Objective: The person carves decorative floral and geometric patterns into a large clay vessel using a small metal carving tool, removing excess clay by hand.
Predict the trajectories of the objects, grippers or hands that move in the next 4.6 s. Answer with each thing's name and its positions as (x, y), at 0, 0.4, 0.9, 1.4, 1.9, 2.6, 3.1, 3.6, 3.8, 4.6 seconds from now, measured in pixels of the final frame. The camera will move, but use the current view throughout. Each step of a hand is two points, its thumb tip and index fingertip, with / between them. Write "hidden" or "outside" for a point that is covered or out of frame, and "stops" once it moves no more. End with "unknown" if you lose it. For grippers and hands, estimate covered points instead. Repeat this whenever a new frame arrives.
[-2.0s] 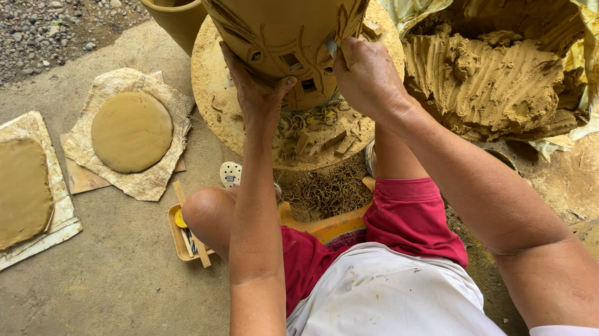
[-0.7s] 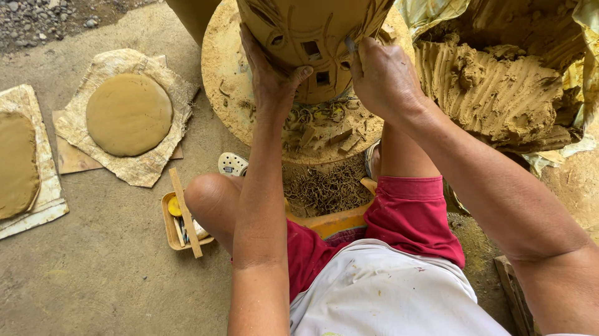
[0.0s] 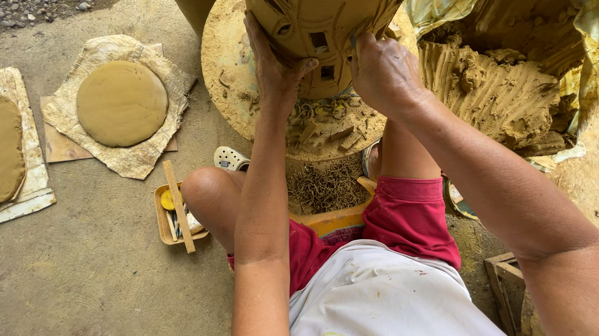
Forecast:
large carved clay vessel: (320, 37) (320, 38) (318, 38) (313, 27) (313, 28) (311, 34) (310, 33) (311, 25) stops
right hand: (361, 52)/(368, 57) (362, 53)/(364, 57) (358, 61)/(359, 62) (372, 60)/(378, 67) (373, 61)/(374, 66) (357, 55)/(361, 65) (346, 53)/(348, 61) (359, 67)/(366, 77) (356, 62)/(363, 75) (350, 49)/(352, 67)

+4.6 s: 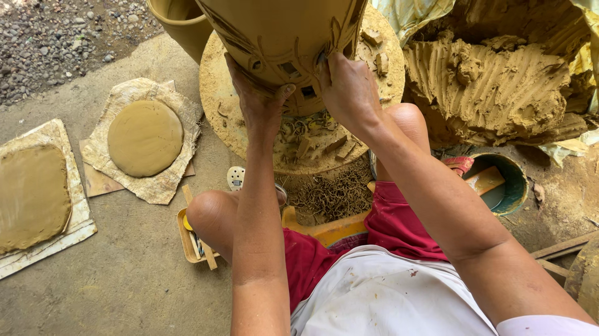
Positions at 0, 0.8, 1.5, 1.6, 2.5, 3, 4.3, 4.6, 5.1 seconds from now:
small metal carving knife: (322, 58) (322, 67) (322, 64) (321, 63) (335, 167) (359, 155) (350, 100) (344, 108) (345, 115)
large carved clay vessel: (285, 47) (286, 51) (285, 48) (286, 46) (297, 58) (297, 58) (297, 71) (299, 72) (293, 60)
left hand: (301, 85)/(228, 52) (299, 87)/(226, 49) (299, 87)/(224, 50) (300, 88)/(226, 50) (338, 172)/(336, 165) (284, 163)/(289, 173) (301, 176)/(247, 169) (297, 176)/(244, 168) (256, 91)/(204, 73)
right hand: (324, 63)/(330, 80) (324, 72)/(332, 89) (322, 73)/(329, 87) (326, 79)/(331, 85) (341, 174)/(345, 170) (363, 160)/(370, 167) (358, 108)/(360, 116) (351, 114)/(349, 126) (351, 118)/(345, 126)

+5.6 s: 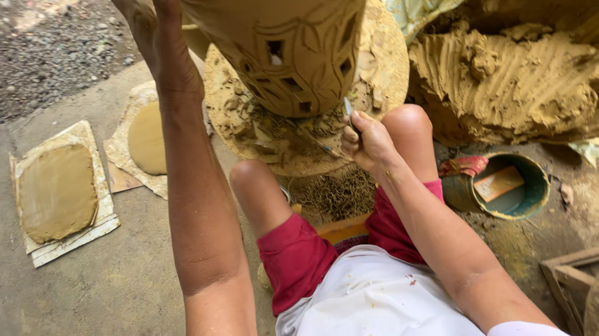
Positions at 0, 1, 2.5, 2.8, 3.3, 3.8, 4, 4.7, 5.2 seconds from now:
small metal carving knife: (348, 108) (337, 106) (328, 98) (330, 103) (327, 101) (324, 98) (324, 97) (325, 101) (323, 109)
large carved clay vessel: (285, 51) (294, 59) (288, 63) (287, 66) stops
left hand: (165, 6)/outside (196, 25)/outside (201, 42)/(180, 10) (150, 45)/(158, 15) (157, 35)/(177, 11) (154, 38)/(177, 10) (153, 39)/(175, 12) (166, 32)/(186, 13) (160, 32)/(184, 10)
right hand: (354, 112)/(347, 120) (342, 109)/(338, 118) (330, 95)/(330, 104) (333, 102)/(332, 110) (332, 101)/(331, 109) (328, 98)/(330, 100) (329, 96)/(330, 99) (329, 101)/(332, 105) (333, 111)/(339, 119)

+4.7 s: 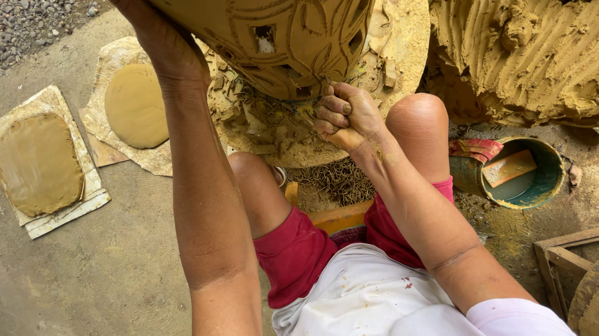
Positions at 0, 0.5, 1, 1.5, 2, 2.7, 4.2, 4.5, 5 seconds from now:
small metal carving knife: (328, 84) (327, 95) (343, 93) (341, 90) (344, 84) (338, 75) (341, 96) (337, 89) (340, 82)
large carved clay vessel: (282, 42) (278, 38) (278, 36) (280, 37) (279, 38) (286, 38) (296, 38) (282, 37) (282, 37)
left hand: outside outside outside outside (111, 2)/outside (125, 8)/outside outside (204, 90)/(174, 68) (215, 94)/(193, 79)
right hand: (333, 84)/(337, 90) (338, 96)/(344, 108) (349, 91)/(351, 102) (347, 89)/(348, 97) (347, 86)/(352, 90) (341, 75)/(345, 83) (350, 95)/(346, 113) (340, 97)/(350, 107) (342, 89)/(352, 100)

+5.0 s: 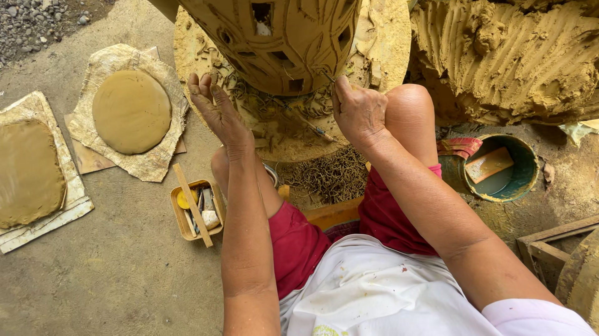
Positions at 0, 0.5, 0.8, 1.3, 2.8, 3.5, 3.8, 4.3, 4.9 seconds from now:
small metal carving knife: (330, 78) (326, 73) (327, 74) (329, 71) (337, 57) (332, 58) (330, 57) (328, 57) (348, 62)
large carved clay vessel: (279, 39) (279, 39) (279, 39) (279, 39) (272, 21) (275, 30) (282, 33) stops
left hand: (215, 87)/(193, 74) (214, 88)/(195, 76) (214, 88)/(193, 77) (216, 87)/(192, 76) (275, 67)/(185, 11) (284, 68)/(192, 15) (283, 70)/(193, 15) (288, 66)/(192, 6) (292, 66)/(193, 14)
right hand: (332, 85)/(341, 95) (332, 75)/(336, 84) (331, 83)/(337, 91) (340, 76)/(341, 76) (345, 55)/(343, 75) (335, 56)/(336, 80) (333, 57)/(334, 80) (329, 60)/(325, 76) (354, 64)/(352, 81)

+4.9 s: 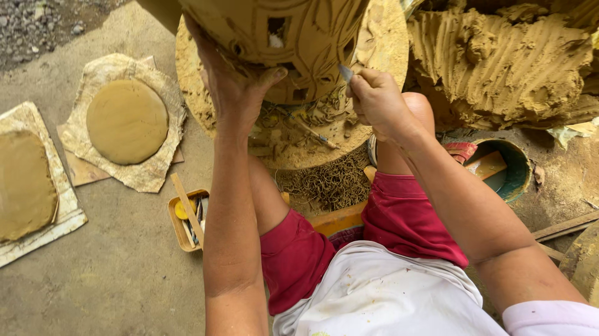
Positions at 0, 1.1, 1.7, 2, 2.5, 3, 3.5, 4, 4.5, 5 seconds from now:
small metal carving knife: (346, 73) (337, 66) (334, 70) (332, 70) (328, 76) (340, 74) (342, 71) (334, 70) (328, 69) (338, 76)
right hand: (352, 74)/(350, 91) (338, 63)/(336, 83) (338, 72)/(333, 90) (330, 73)/(332, 90) (329, 84)/(329, 95) (345, 78)/(346, 96) (346, 74)/(345, 91) (335, 73)/(334, 93) (324, 69)/(318, 84) (344, 80)/(343, 98)

